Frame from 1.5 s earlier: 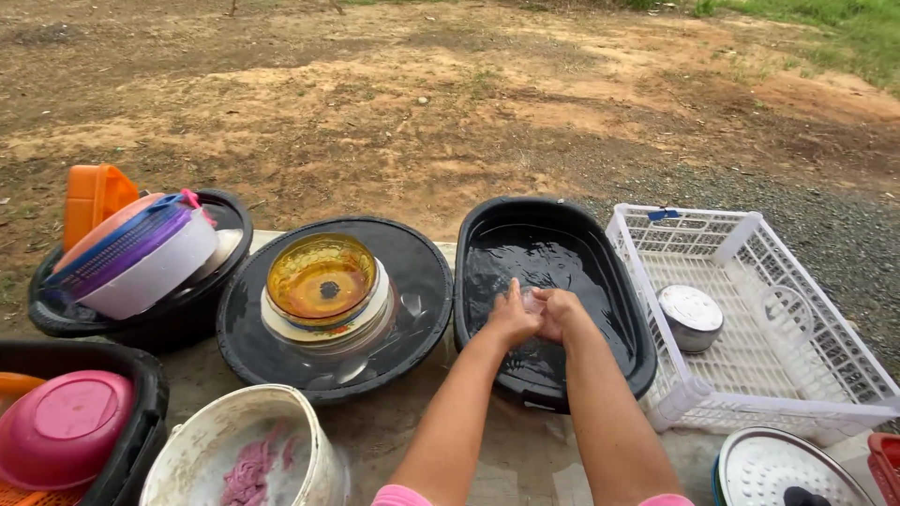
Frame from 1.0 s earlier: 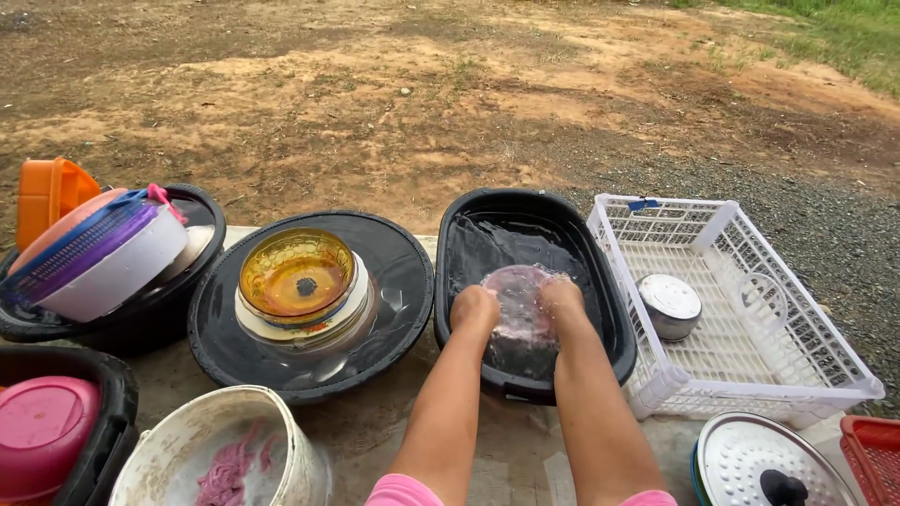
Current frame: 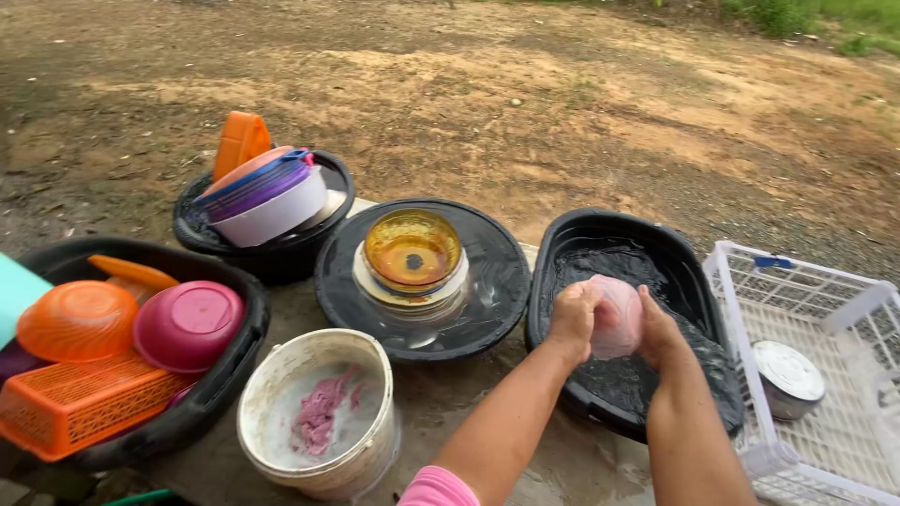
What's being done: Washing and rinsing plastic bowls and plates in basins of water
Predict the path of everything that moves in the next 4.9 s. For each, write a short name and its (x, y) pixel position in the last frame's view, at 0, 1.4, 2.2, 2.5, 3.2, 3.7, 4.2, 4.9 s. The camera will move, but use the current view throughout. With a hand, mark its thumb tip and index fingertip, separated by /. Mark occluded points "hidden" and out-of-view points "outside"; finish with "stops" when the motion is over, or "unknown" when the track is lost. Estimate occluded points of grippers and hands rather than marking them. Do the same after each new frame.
translucent pink plastic bowl: (613, 316) (127, 295) (102, 304) (93, 308) stops
left hand: (600, 289)/(605, 286) (116, 272)/(38, 280) (330, 422)/(355, 407) (366, 417)/(359, 402) (342, 373)/(348, 380) (527, 358)/(539, 357) (726, 497)/(735, 493) outside/(689, 504)
right hand: (629, 280)/(616, 299) (274, 341)/(283, 331) (567, 361)/(564, 370) (555, 336)/(548, 336) (532, 334)/(527, 326) (500, 394)/(496, 381) outside outside

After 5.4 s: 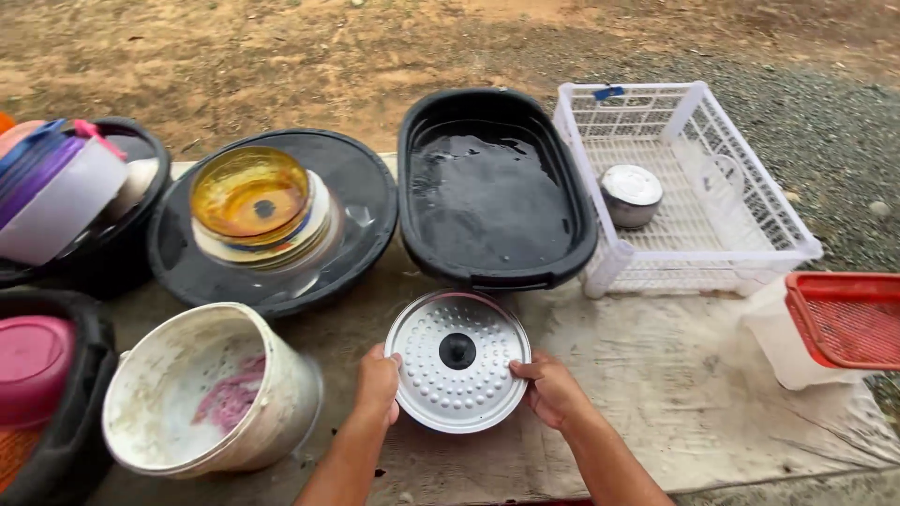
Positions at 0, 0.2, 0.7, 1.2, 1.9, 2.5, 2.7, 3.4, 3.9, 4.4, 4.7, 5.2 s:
dimpled metal lid with black knob: (457, 360) (421, 353) (404, 361) (385, 376) (347, 299) (290, 266) (294, 250) (182, 201) (267, 230) (225, 259) (248, 229) (180, 224)
pink dishcloth: (232, 396) (232, 396) (266, 375) (204, 367) (164, 286) (355, 171) (302, 187) (289, 189) (225, 235) (362, 174) (260, 175) (327, 177)
left hand: (399, 356)/(405, 345) (369, 350)/(355, 331) (247, 417)/(261, 387) (186, 337)/(195, 335) (130, 242)/(142, 243) (394, 188)/(368, 159) (312, 179)/(298, 155) (314, 155)/(254, 151) (229, 184)/(235, 217) (362, 180)/(363, 164) (295, 178)/(269, 163) (359, 193)/(335, 169)
right hand: (513, 366)/(510, 355) (479, 353)/(479, 347) (477, 343)/(470, 336) (479, 364)/(448, 326) (448, 317)/(436, 282) (396, 283)/(382, 238) (402, 278)/(395, 230) (360, 247)/(320, 211) (385, 240)/(382, 221) (372, 277)/(361, 247) (387, 260)/(387, 231) (369, 245)/(375, 210)

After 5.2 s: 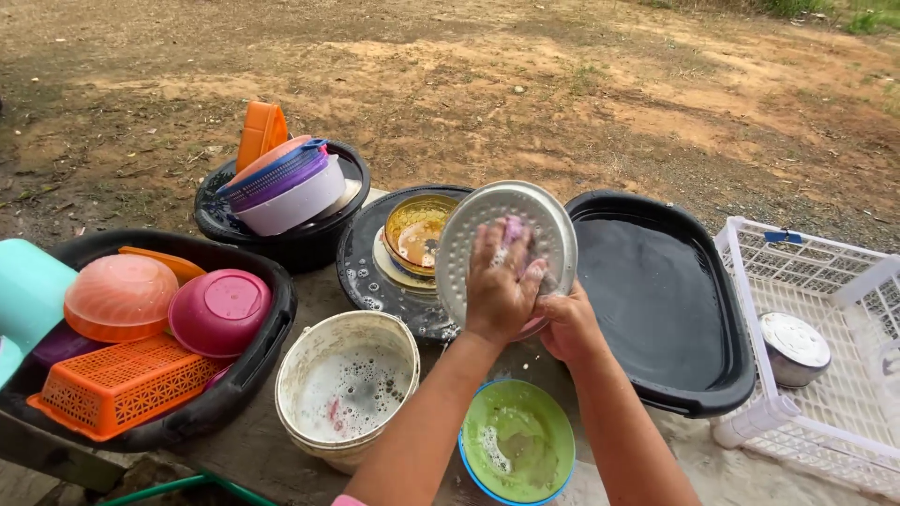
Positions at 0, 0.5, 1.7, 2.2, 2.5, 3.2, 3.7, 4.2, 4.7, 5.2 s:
dimpled metal lid with black knob: (506, 260) (623, 241) (623, 293) stops
green plastic plate: (517, 441) (517, 441) (524, 423) (518, 285) (504, 282) (508, 305) (495, 330) (523, 281) (521, 289) (523, 293)
pink dishcloth: (510, 236) (459, 293) (464, 301) (524, 279) (524, 286) (488, 240) (526, 274) (499, 243) (450, 272) (502, 258)
left hand: (532, 258)/(519, 232) (446, 277)/(453, 270) (448, 274)/(450, 280) (528, 299)/(529, 285) (526, 300)/(522, 295) (506, 243)/(495, 252) (542, 255)/(529, 265) (519, 273)/(508, 246) (484, 247)/(465, 263) (516, 268)/(508, 266)
right hand: (522, 304)/(538, 275) (627, 293)/(631, 234) (551, 406)/(556, 393) (546, 320)/(552, 300) (533, 325)/(537, 307) (527, 349)/(519, 319) (526, 351)/(515, 324) (539, 330)/(546, 316) (558, 281)/(549, 275) (541, 278)/(543, 283)

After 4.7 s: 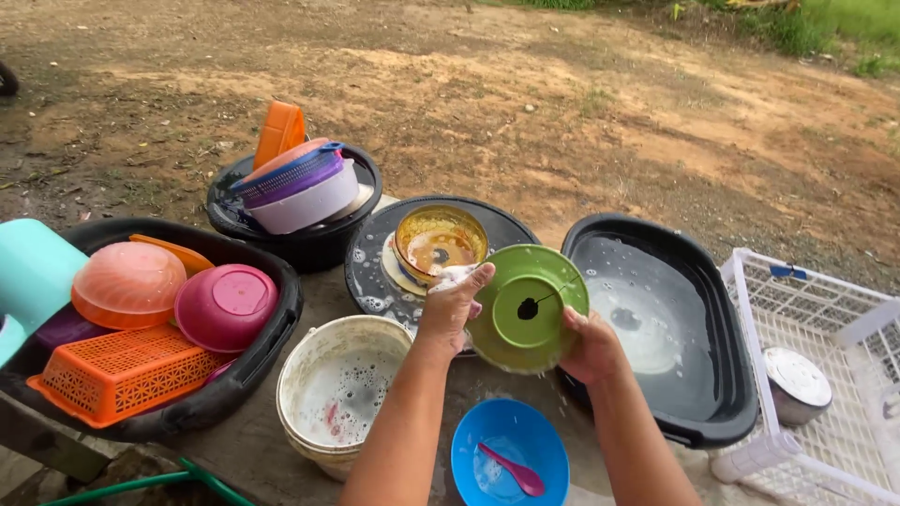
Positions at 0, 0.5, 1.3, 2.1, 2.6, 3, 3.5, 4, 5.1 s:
green plastic plate: (527, 308) (532, 312) (552, 372) (486, 284) (485, 294) (494, 294) (475, 301) (475, 308) (468, 330)
pink dishcloth: (456, 285) (508, 275) (476, 388) (494, 437) stops
steel wool scourer: hidden hidden hidden hidden hidden (374, 358) (346, 304) (394, 215) (378, 141)
olive green scrubbing net: hidden hidden hidden hidden hidden (348, 403) (353, 387) (405, 350) (388, 373)
left hand: (491, 262)/(471, 277) (521, 286)/(514, 283) (473, 342)/(485, 373) (386, 420)/(386, 396) (374, 408)/(373, 396) (363, 377)/(358, 345) (366, 312)/(346, 283) (419, 206)/(391, 191) (391, 108)/(325, 125)
right hand: (562, 302)/(553, 295) (547, 298)/(548, 303) (578, 360)/(572, 358) (514, 298)/(513, 293) (511, 307)/(513, 298) (520, 308)/(524, 296) (498, 314)/(503, 301) (497, 327)/(505, 309) (389, 377)/(359, 364)

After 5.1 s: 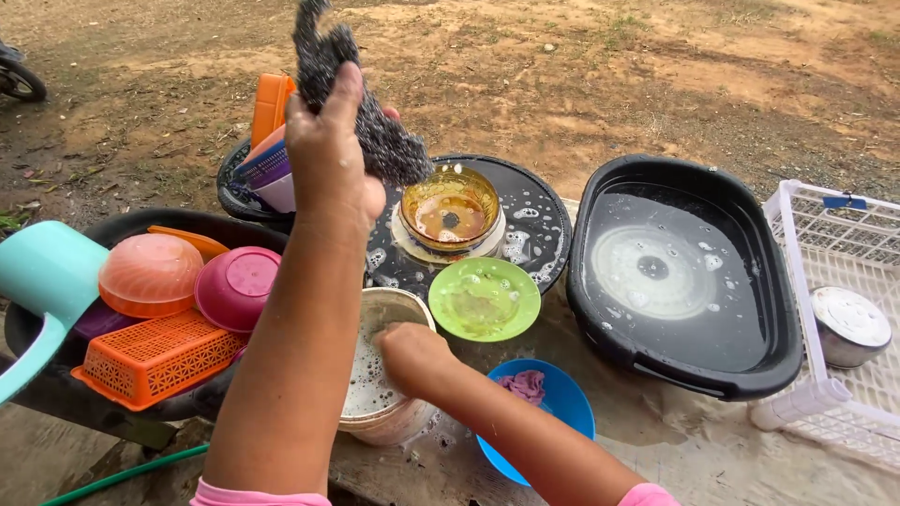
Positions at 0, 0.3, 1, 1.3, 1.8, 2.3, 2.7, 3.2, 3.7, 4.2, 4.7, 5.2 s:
green plastic plate: (484, 298) (484, 298) (526, 269) (516, 276) (509, 278) (509, 278) (504, 277) (504, 279) (496, 279) (499, 284) (489, 281) (491, 282)
steel wool scourer: (357, 110) (414, 182) (522, 246) (510, 264) (527, 277) (479, 249) (495, 276) (473, 252) (494, 269) (483, 256) (494, 272) (515, 263)
left hand: (359, 71)/(303, 98) (398, 147)/(395, 146) (516, 270)/(520, 249) (512, 282)/(511, 268) (523, 285)/(523, 283) (489, 278)/(488, 273) (493, 287)/(496, 290) (482, 274)/(482, 273) (492, 282)/(494, 283) (486, 271)/(489, 276) (493, 286)/(496, 283) (515, 271)/(515, 269)
right hand: (405, 352)/(375, 341) (497, 286)/(524, 266) (552, 291)/(553, 267) (539, 293)/(544, 272) (535, 298)/(536, 278) (519, 292)/(530, 279) (520, 280)/(533, 267) (514, 287)/(528, 270) (513, 289)/(527, 273) (513, 292)/(527, 273) (510, 295)/(523, 273) (513, 301)/(521, 270)

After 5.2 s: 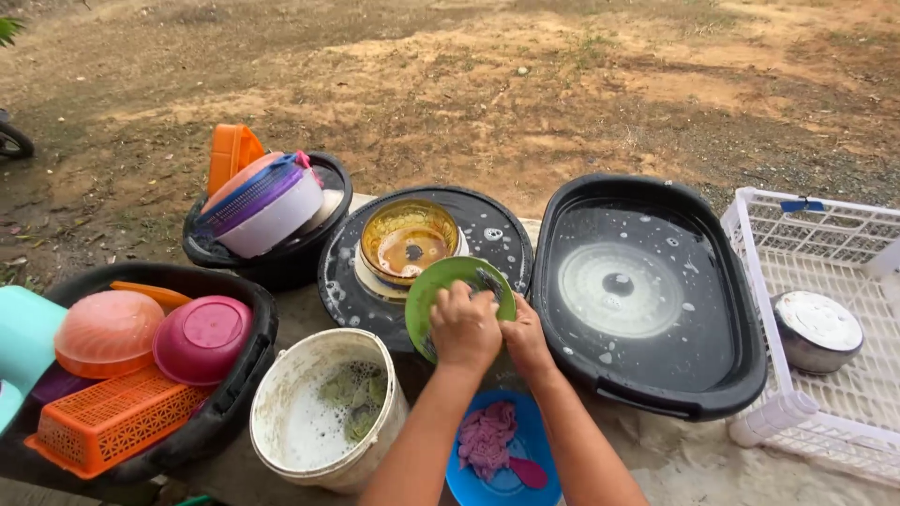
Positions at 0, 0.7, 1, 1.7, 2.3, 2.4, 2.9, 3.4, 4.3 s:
steel wool scourer: (480, 290) (455, 270) (455, 273) (477, 297) (421, 282) (426, 290) (422, 306) (417, 281) (428, 278)
left hand: (480, 297)/(479, 295) (471, 281)/(468, 286) (469, 281)/(466, 286) (476, 309)/(474, 311) (435, 309)/(433, 310) (437, 310)/(436, 311) (432, 322)/(433, 320) (426, 298)/(430, 300) (437, 295)/(441, 298)
right hand: (483, 327)/(489, 294) (481, 326)/(487, 293) (479, 329)/(484, 297) (497, 297)/(491, 296) (485, 312)/(492, 295) stops

